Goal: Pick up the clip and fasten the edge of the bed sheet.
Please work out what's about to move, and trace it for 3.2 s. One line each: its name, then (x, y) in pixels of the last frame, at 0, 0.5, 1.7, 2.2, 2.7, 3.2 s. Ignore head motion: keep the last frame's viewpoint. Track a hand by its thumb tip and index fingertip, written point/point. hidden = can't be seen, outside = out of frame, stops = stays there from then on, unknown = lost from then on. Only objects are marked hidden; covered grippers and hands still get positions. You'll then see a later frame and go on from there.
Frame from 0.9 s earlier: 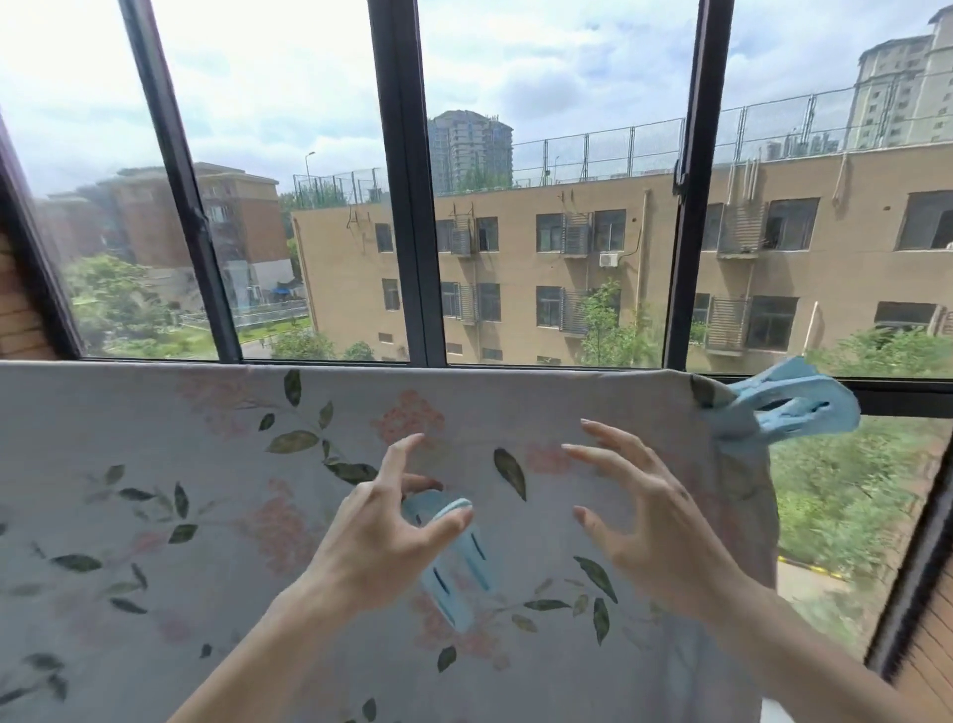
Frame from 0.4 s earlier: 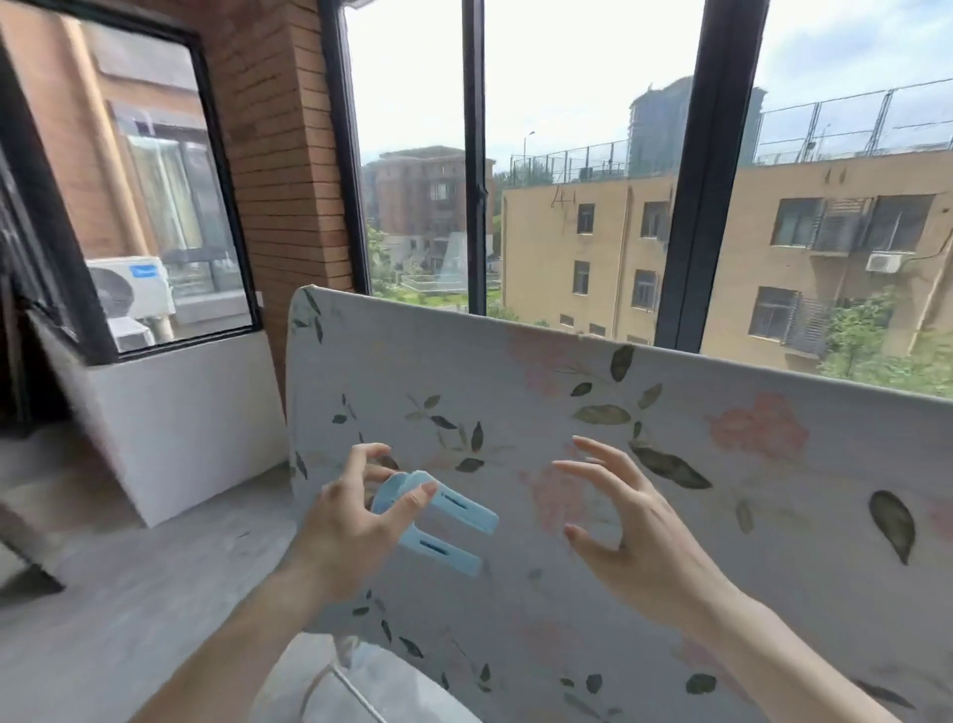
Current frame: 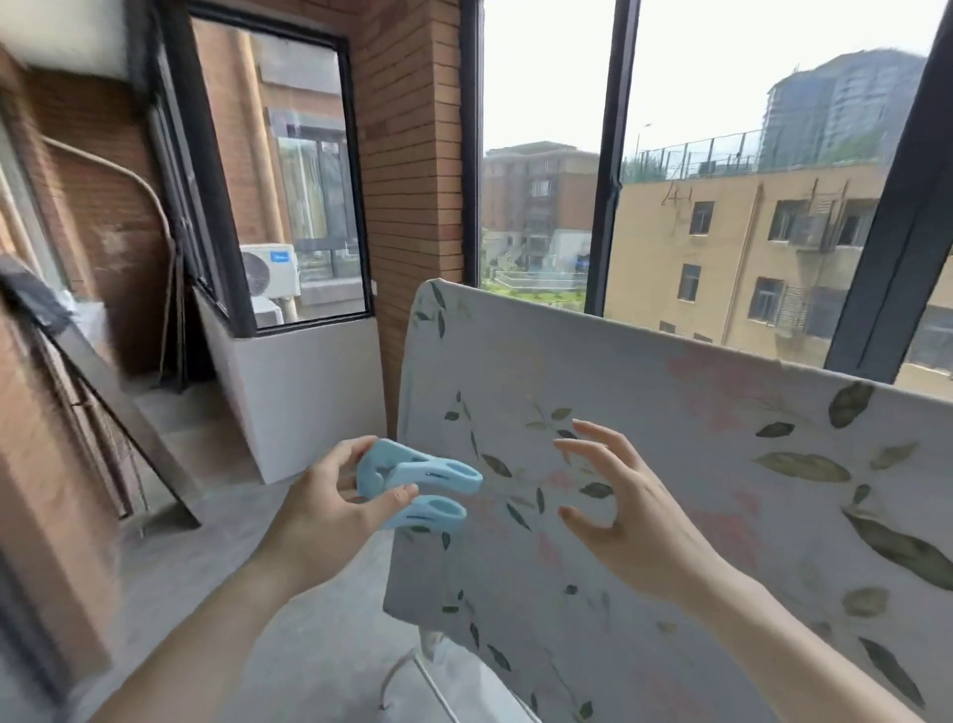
large light blue plastic clip: (412, 482) (378, 385) (373, 276) (377, 269) (394, 282) (400, 282)
left hand: (415, 490)/(389, 446) (378, 385)/(360, 362) (365, 270)/(369, 256) (373, 269)/(374, 252) (388, 277)/(386, 270) (390, 281)/(401, 261)
right hand: (562, 510)/(555, 443) (480, 401)/(477, 355) (442, 301)/(449, 279) (446, 298)/(460, 292) stops

